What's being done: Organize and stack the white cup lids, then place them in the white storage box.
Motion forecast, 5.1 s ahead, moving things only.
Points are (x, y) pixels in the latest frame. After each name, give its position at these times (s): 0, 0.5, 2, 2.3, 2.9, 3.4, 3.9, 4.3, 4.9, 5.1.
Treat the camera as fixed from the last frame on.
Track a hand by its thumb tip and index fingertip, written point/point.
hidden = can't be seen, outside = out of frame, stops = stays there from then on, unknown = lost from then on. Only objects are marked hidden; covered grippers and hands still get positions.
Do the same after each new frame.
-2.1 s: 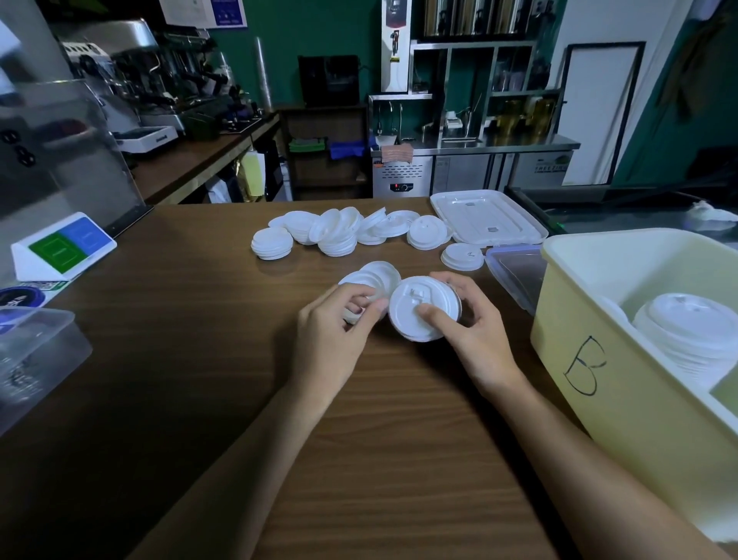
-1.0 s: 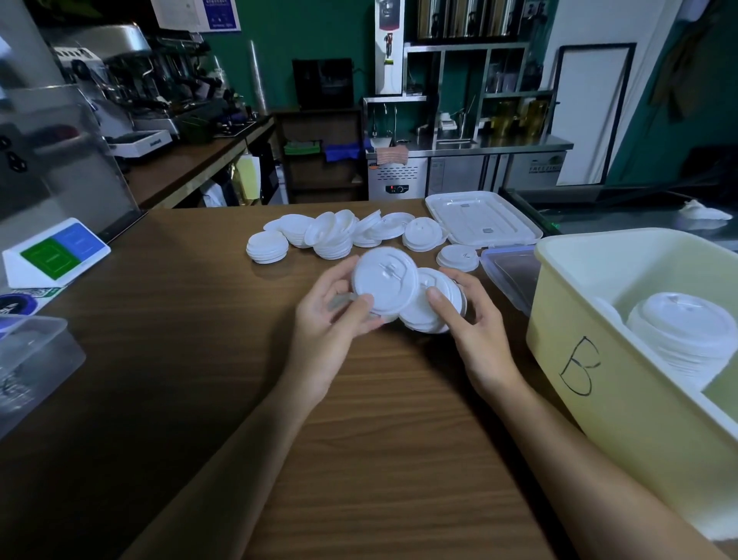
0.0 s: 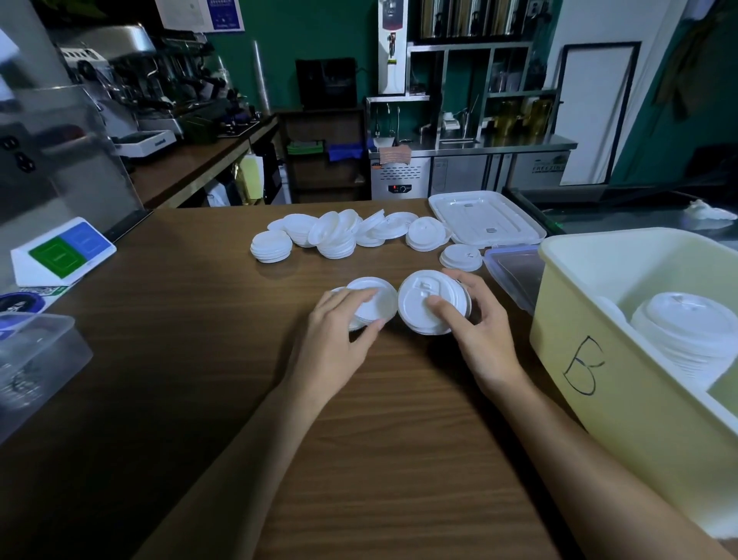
stack of white cup lids: (434, 303) (431, 303) (420, 309) (420, 311) (421, 312) (438, 301) (437, 303) (439, 303) (433, 307) (434, 307)
white cup lid: (371, 299) (356, 301) (417, 306) (419, 310) (421, 311) hidden hidden hidden hidden hidden
white cup lid: hidden hidden (374, 298) (374, 298) (374, 298) (385, 310) (379, 318) (374, 301) (390, 298) (396, 304)
left hand: (379, 319)/(376, 294) (364, 327)/(363, 317) (403, 310)/(390, 309) (408, 314)/(391, 311) (419, 311)/(405, 289) (383, 324)/(384, 305) (375, 337)/(372, 334) (362, 293)/(359, 301) (375, 294)/(383, 268) (383, 302)/(382, 261)
right hand: (427, 301)/(439, 277) (427, 301)/(439, 276) (423, 303)/(419, 276) (426, 304)/(422, 281) (425, 307)/(422, 281) (437, 297)/(443, 271) (437, 298)/(443, 274) (433, 297)/(445, 274) (423, 297)/(426, 277) (423, 295)/(426, 275)

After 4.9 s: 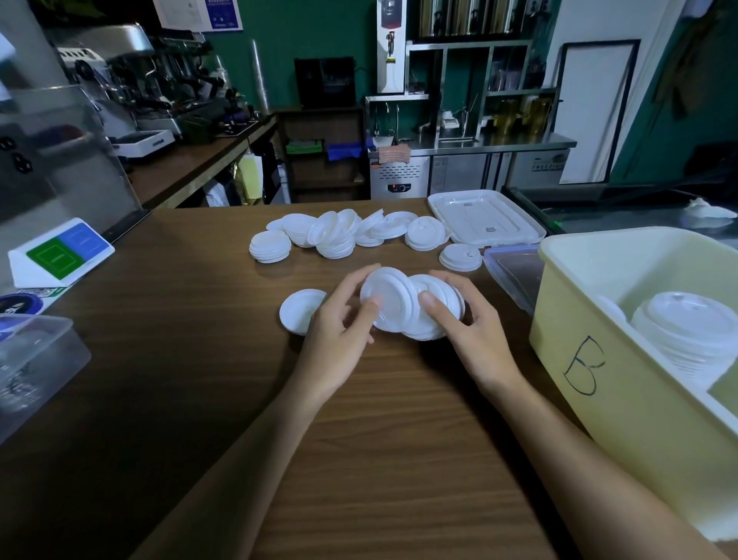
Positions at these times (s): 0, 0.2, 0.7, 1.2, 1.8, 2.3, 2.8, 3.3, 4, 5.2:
stack of white cup lids: (432, 307) (433, 307) (422, 314) (416, 317) (412, 317) (421, 312) (424, 310) (432, 304) (421, 312) (430, 303)
white cup lid: (389, 299) (395, 305) (400, 312) (409, 317) (412, 316) hidden hidden hidden hidden hidden
white cup lid: (303, 312) (303, 312) (303, 312) (303, 312) (303, 312) (313, 310) (349, 300) (391, 296) (417, 311) hidden
white cup lid: hidden hidden hidden hidden hidden hidden (346, 315) (346, 315) (346, 315) (365, 281)
left hand: (374, 295)/(382, 268) (382, 302)/(381, 261) (384, 302)/(390, 278) (395, 309)/(388, 283) (407, 306)/(403, 292) (328, 324)/(326, 312) (362, 322)/(349, 310) (372, 297)/(370, 273) (398, 305)/(391, 298) (357, 302)/(349, 261)
right hand: (422, 297)/(425, 277) (423, 295)/(426, 275) (418, 303)/(412, 280) (416, 313)/(411, 284) (412, 316)/(414, 285) (420, 310)/(423, 281) (422, 309)/(426, 281) (420, 301)/(428, 278) (419, 312)/(422, 282) (421, 302)/(437, 276)

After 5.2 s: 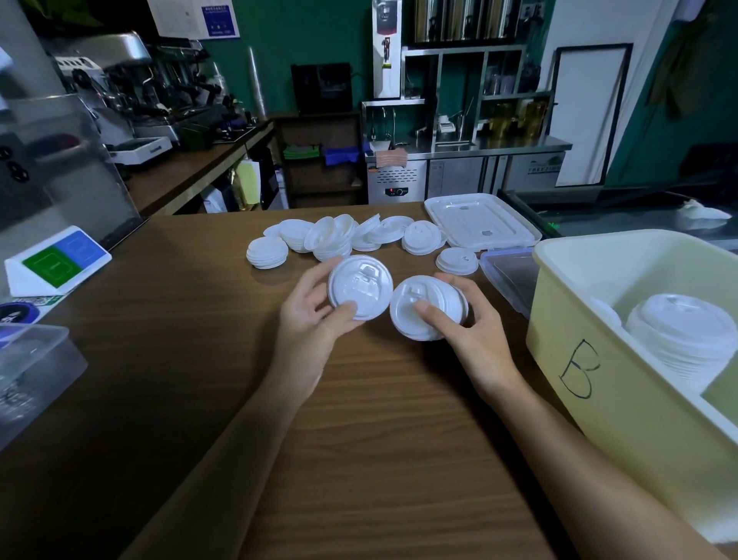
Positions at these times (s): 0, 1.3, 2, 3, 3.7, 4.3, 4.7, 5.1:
stack of white cup lids: (427, 307) (406, 321) (406, 326) (731, 224) outside (716, 345) (682, 358) (672, 360)
white cup lid: (360, 288) (406, 321) hidden hidden hidden hidden hidden hidden
left hand: (353, 308)/(346, 267) (397, 317)/(398, 297) (400, 320)/(395, 302) (705, 307)/(692, 131) outside/(711, 286) (701, 365)/(672, 292) (693, 385)/(641, 313) (677, 394)/(625, 323)
right hand: (417, 307)/(433, 280) (413, 318)/(409, 290) (412, 320)/(406, 295) outside/(683, 167) outside/(718, 303) outside/(692, 327) (709, 427)/(678, 332) (707, 421)/(667, 332)

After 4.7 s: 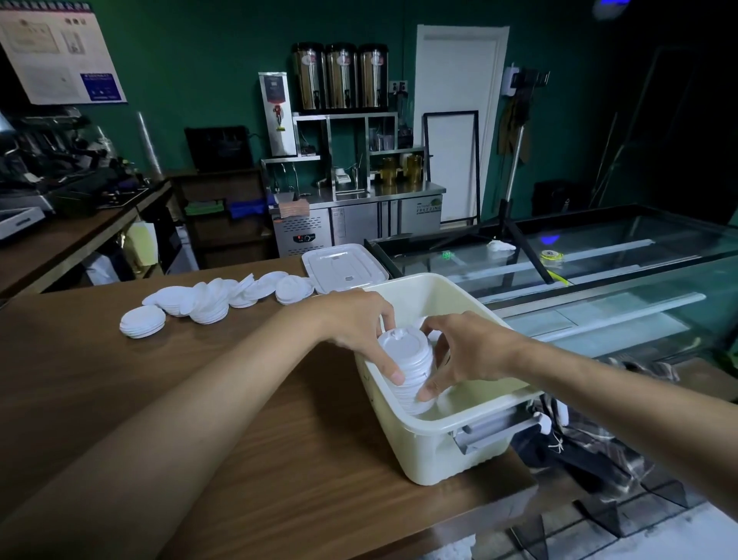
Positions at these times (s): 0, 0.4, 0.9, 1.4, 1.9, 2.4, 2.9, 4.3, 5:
stack of white cup lids: (405, 363) (405, 365) (403, 371) (409, 384) (411, 368) stops
small pile of white lids: (142, 321) (142, 321) (142, 321) (142, 321) (142, 321) (142, 321) (142, 321) (122, 366) (109, 367)
loose pile of white lids: (209, 308) (209, 308) (209, 308) (209, 308) (209, 308) (209, 308) (209, 308) (199, 357) (222, 390)
left hand: (403, 379)/(393, 336) (402, 386)/(393, 343) (396, 373)/(395, 348) (410, 387)/(404, 354) (401, 358)/(399, 326) (225, 353)/(225, 329) (162, 359)/(160, 334) (161, 379)/(144, 348) (216, 377)/(188, 342)
right hand: (419, 404)/(418, 345) (418, 401)/(415, 345) (416, 383)/(414, 353) (435, 397)/(433, 370) (424, 367)/(417, 333) (261, 340)/(266, 307) (208, 351)/(216, 321) (196, 357)/(200, 351) (244, 349)/(240, 338)

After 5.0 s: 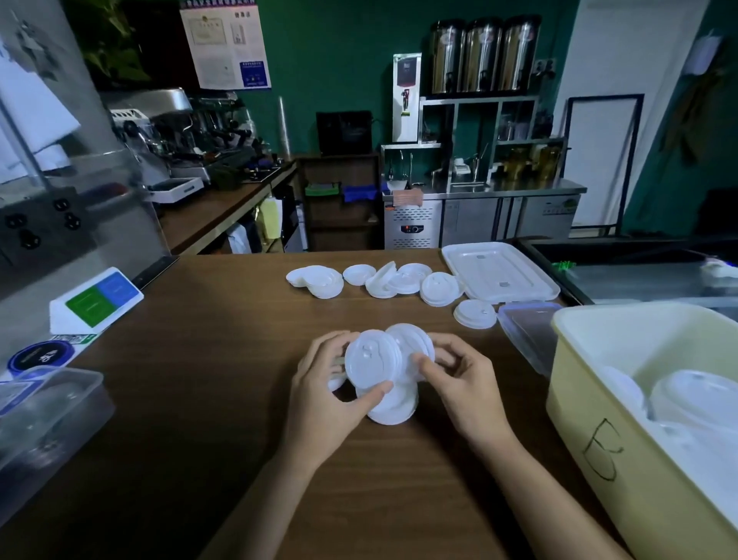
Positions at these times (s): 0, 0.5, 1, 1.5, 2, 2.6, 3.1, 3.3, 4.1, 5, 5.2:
loose pile of white lids: (392, 402) (392, 402) (380, 397) (364, 373) (332, 377) stops
short stack of white lids: (411, 350) (392, 365) (416, 355) (423, 360) (426, 365) (398, 380) (406, 378) stops
white cup lid: (372, 359) (387, 368) hidden hidden hidden hidden hidden hidden hidden hidden hidden
white cup lid: hidden hidden hidden (365, 366) (373, 359) (397, 380) hidden hidden hidden hidden hidden
white cup lid: hidden hidden hidden hidden hidden hidden hidden (359, 367) (386, 378) hidden hidden
left hand: (387, 387)/(361, 338) (407, 397)/(376, 349) (394, 398)/(380, 367) (364, 395)/(366, 389) (353, 360)/(355, 338) (375, 375)/(373, 357) (372, 384)/(365, 362) (352, 390)/(364, 378) (363, 373)/(369, 347) (346, 393)/(359, 376) (347, 395)/(352, 381)
right hand: (417, 359)/(414, 344) (416, 353)/(404, 356) (424, 354)/(422, 345) (422, 357)/(427, 343) (421, 362)/(432, 338) (404, 371)/(399, 345) (410, 371)/(411, 343) (408, 377)/(411, 343) (414, 362)/(405, 345) (408, 373)/(410, 346) (411, 376)/(410, 351)

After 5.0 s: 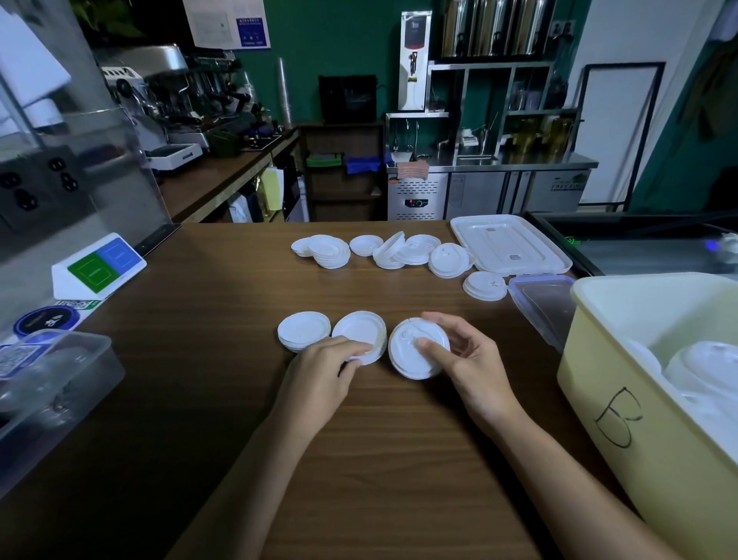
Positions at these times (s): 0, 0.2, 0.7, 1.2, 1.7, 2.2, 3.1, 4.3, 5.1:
short stack of white lids: (419, 348) (416, 348) (411, 346) (403, 355) (418, 347) (420, 337) (402, 348) (419, 337) (413, 339)
white cup lid: (360, 334) (357, 334) (392, 346) (403, 354) hidden hidden hidden hidden hidden
white cup lid: hidden hidden hidden hidden (359, 338) (385, 333) (401, 348) hidden hidden
white cup lid: hidden hidden hidden hidden hidden hidden hidden (390, 343) (413, 337)
left hand: (355, 361)/(368, 344) (355, 362)/(361, 349) (367, 345)/(373, 315) (379, 345)/(377, 327) (360, 366)/(361, 351) (375, 340)/(369, 308) (381, 349)/(372, 324) (375, 343)/(381, 326) (389, 357)/(379, 331)
right hand: (418, 342)/(421, 315) (421, 345)/(421, 320) (425, 327)/(414, 317) (408, 351)/(407, 319) (420, 340)/(421, 317) (424, 334)/(423, 309) (408, 350)/(411, 319) (425, 326)/(422, 309) (417, 340)/(421, 310)

